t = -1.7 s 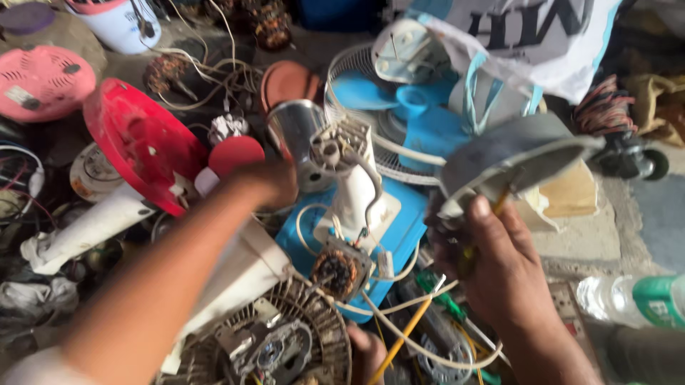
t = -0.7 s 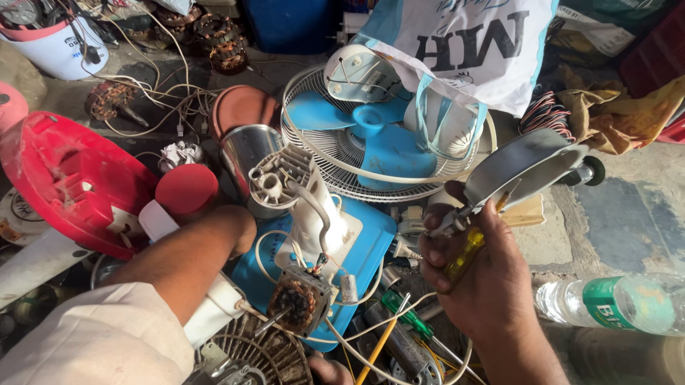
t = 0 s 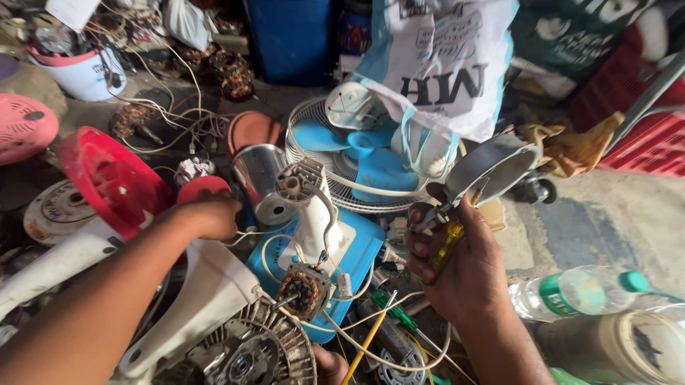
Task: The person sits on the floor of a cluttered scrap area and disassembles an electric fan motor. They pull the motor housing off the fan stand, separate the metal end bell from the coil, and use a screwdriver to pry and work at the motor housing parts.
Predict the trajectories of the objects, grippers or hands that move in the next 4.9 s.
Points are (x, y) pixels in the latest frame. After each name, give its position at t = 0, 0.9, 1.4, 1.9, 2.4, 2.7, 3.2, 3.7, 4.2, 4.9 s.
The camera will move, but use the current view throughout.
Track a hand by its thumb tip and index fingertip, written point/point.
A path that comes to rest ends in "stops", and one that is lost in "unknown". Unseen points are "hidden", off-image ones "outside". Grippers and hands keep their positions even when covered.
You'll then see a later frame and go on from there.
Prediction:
round grey metal motor end bell: (492, 171) (552, 260) (533, 264) (540, 255) (343, 340) outside outside outside outside outside
yellow-handled screwdriver: (451, 237) (494, 322) (486, 319) (486, 315) (386, 357) outside outside outside outside outside
small flat metal bracket: hidden (265, 143) (327, 166) (311, 168) stops
left hand: (226, 232)/(234, 213) (284, 149)/(288, 133) (321, 153)/(332, 151) (298, 121)/(313, 112) outside/(312, 298) outside/(316, 353) outside outside outside outside
right hand: (471, 201)/(433, 194) (516, 288)/(479, 274) (504, 290)/(470, 278) (506, 283)/(472, 273) (367, 363)/(365, 358) outside outside outside outside outside

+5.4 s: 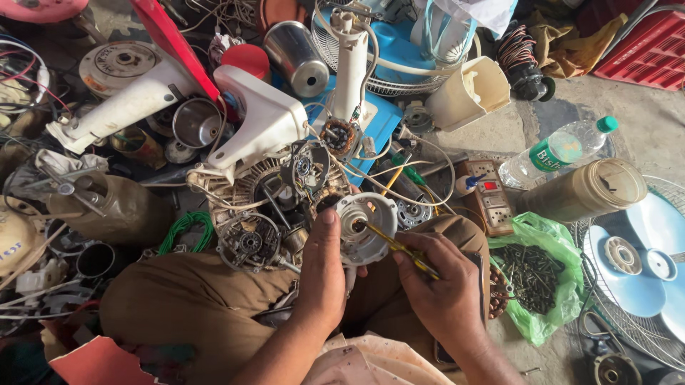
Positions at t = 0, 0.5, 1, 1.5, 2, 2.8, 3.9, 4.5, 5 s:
round grey metal motor end bell: (362, 227) (370, 229) (369, 214) (364, 221) (360, 218) (353, 215) (356, 210) (357, 223) (356, 213)
yellow-handled screwdriver: (407, 253) (412, 231) (410, 240) (409, 246) (378, 246) (368, 247) (409, 210) (387, 217) (394, 203)
left hand: (322, 212)/(355, 204) (345, 196)/(364, 197) (340, 190)/(361, 200) (334, 198)/(353, 202) (323, 201)/(353, 206) (325, 210)/(340, 190) (327, 193)/(342, 184) (343, 198)/(358, 193) (344, 185)/(355, 190)
right hand: (399, 255)/(402, 239) (419, 242)/(406, 224) (403, 250)/(401, 229) (401, 256)/(397, 235) (388, 253)/(378, 240) (372, 259)/(368, 240) (425, 220)/(407, 200) (408, 231)/(380, 206) (434, 234)/(393, 193)

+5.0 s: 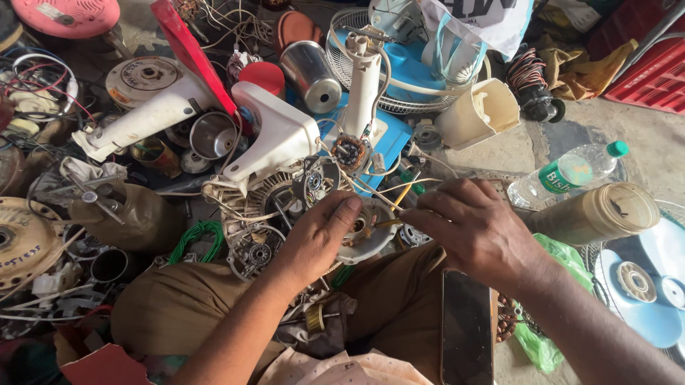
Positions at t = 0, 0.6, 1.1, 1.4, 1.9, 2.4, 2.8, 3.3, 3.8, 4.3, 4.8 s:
round grey metal motor end bell: (364, 229) (343, 204) (358, 204) (358, 209) (355, 211) (354, 209) (354, 215) (373, 246) (357, 215) (360, 204) (364, 213)
yellow-handled screwdriver: (402, 220) (443, 217) (408, 237) (402, 229) (390, 231) (398, 241) (401, 235) (394, 235) (429, 241) (402, 230) (409, 221)
left hand: (354, 201)/(363, 205) (297, 181)/(335, 179) (323, 184)/(342, 179) (322, 190)/(346, 192) (327, 188)/(347, 192) (317, 194)/(345, 193) (313, 198)/(343, 201) (376, 221)/(374, 232) (330, 194)/(350, 191) (348, 202)/(354, 183) (352, 208)/(360, 194)
right hand: (442, 253)/(402, 210) (437, 227)/(441, 210) (415, 251)/(418, 232) (404, 239)/(405, 219) (395, 244)/(394, 221) (391, 241)/(396, 231) (403, 243)/(407, 230) (399, 249)/(383, 238) (426, 248)/(427, 228) (414, 250)/(412, 226) (418, 234)/(410, 215)

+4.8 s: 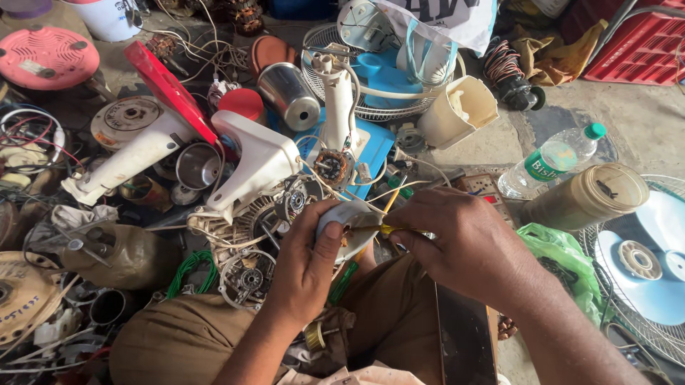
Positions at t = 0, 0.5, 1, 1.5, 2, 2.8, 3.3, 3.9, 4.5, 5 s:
round grey metal motor end bell: (348, 227) (346, 234) (337, 226) (344, 235) (330, 225) (326, 224) (316, 226) (326, 223) (343, 238) (337, 236)
yellow-handled screwdriver: (392, 230) (377, 248) (388, 264) (383, 254) (378, 268) (337, 278) (362, 283) (382, 253) (364, 245) (405, 237)
left hand: (334, 223)/(343, 208) (317, 227)/(335, 211) (296, 218)/(323, 200) (303, 225)/(330, 208) (291, 223)/(319, 207) (298, 236)/(308, 208) (288, 234)/(297, 207) (306, 229)/(311, 204) (344, 248)/(338, 224) (311, 235)/(326, 216)
right hand: (402, 242)/(392, 223) (385, 250)/(380, 245) (398, 272)/(396, 259) (382, 259)/(380, 244) (385, 279)/(379, 264) (354, 270)/(337, 265) (364, 290)/(367, 273) (387, 267)/(385, 247) (366, 263)/(372, 250) (404, 243)/(398, 229)

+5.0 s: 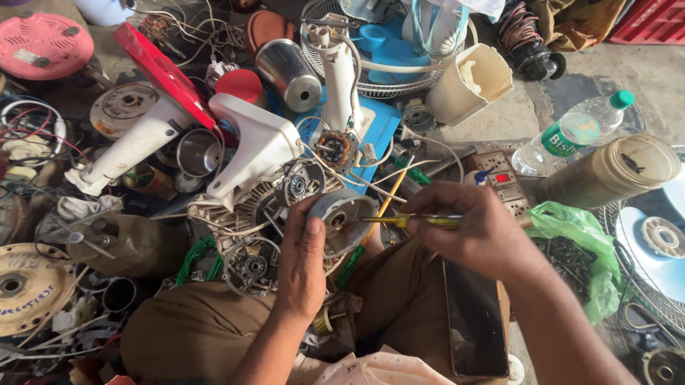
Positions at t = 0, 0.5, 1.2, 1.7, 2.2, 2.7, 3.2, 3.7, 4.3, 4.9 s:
round grey metal motor end bell: (341, 221) (347, 223) (341, 214) (331, 208) (344, 214) (345, 217) (353, 223) (351, 229) (360, 227) (359, 221)
yellow-handled screwdriver: (412, 220) (386, 214) (402, 252) (427, 229) (413, 236) (398, 236) (434, 217) (399, 223) (417, 221) (378, 260)
left hand: (314, 221)/(329, 200) (335, 226)/(343, 204) (306, 213)/(323, 192) (279, 203)/(321, 192) (299, 209)/(333, 195) (297, 209)/(331, 193) (310, 207)/(339, 199) (315, 208)/(346, 205) (330, 215)/(352, 205) (343, 216)/(355, 205)
right hand: (411, 227)/(405, 212) (389, 232)/(382, 212) (413, 250)/(407, 254) (424, 244)/(433, 229) (424, 240)/(419, 228) (406, 246)/(404, 232) (458, 206)/(441, 209) (398, 230)/(397, 217) (411, 224)/(414, 213) (362, 267)/(367, 237)

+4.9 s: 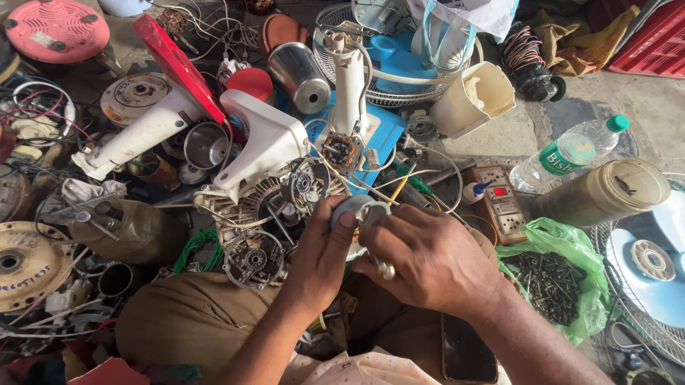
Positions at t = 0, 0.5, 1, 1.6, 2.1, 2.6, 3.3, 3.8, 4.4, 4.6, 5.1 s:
round grey metal motor end bell: (360, 221) (362, 222) (363, 221) (358, 221) (346, 218) (347, 219) (342, 217) (344, 223) (347, 227) (338, 222) (338, 219)
yellow-handled screwdriver: (377, 260) (396, 238) (392, 236) (406, 224) (412, 237) (396, 241) (396, 253) (440, 235) (437, 225) (500, 189) (394, 247)
left hand: (345, 215)/(356, 207) (347, 213)/(356, 202) (352, 215)/(363, 203) (330, 221)/(346, 200) (301, 209)/(332, 198) (302, 215)/(329, 195) (299, 217)/(323, 197) (312, 222)/(327, 202) (310, 223)/(331, 206) (291, 216)/(324, 209) (293, 217)/(323, 206)
right hand: (361, 266)/(368, 237) (377, 246)/(388, 229) (378, 243)/(387, 224) (430, 212)/(409, 220) (439, 236)/(415, 232) (407, 245)/(392, 230) (399, 257)/(392, 235) (420, 231)/(413, 230) (411, 215)/(421, 214) (486, 181)/(481, 179) (391, 251)/(391, 233)

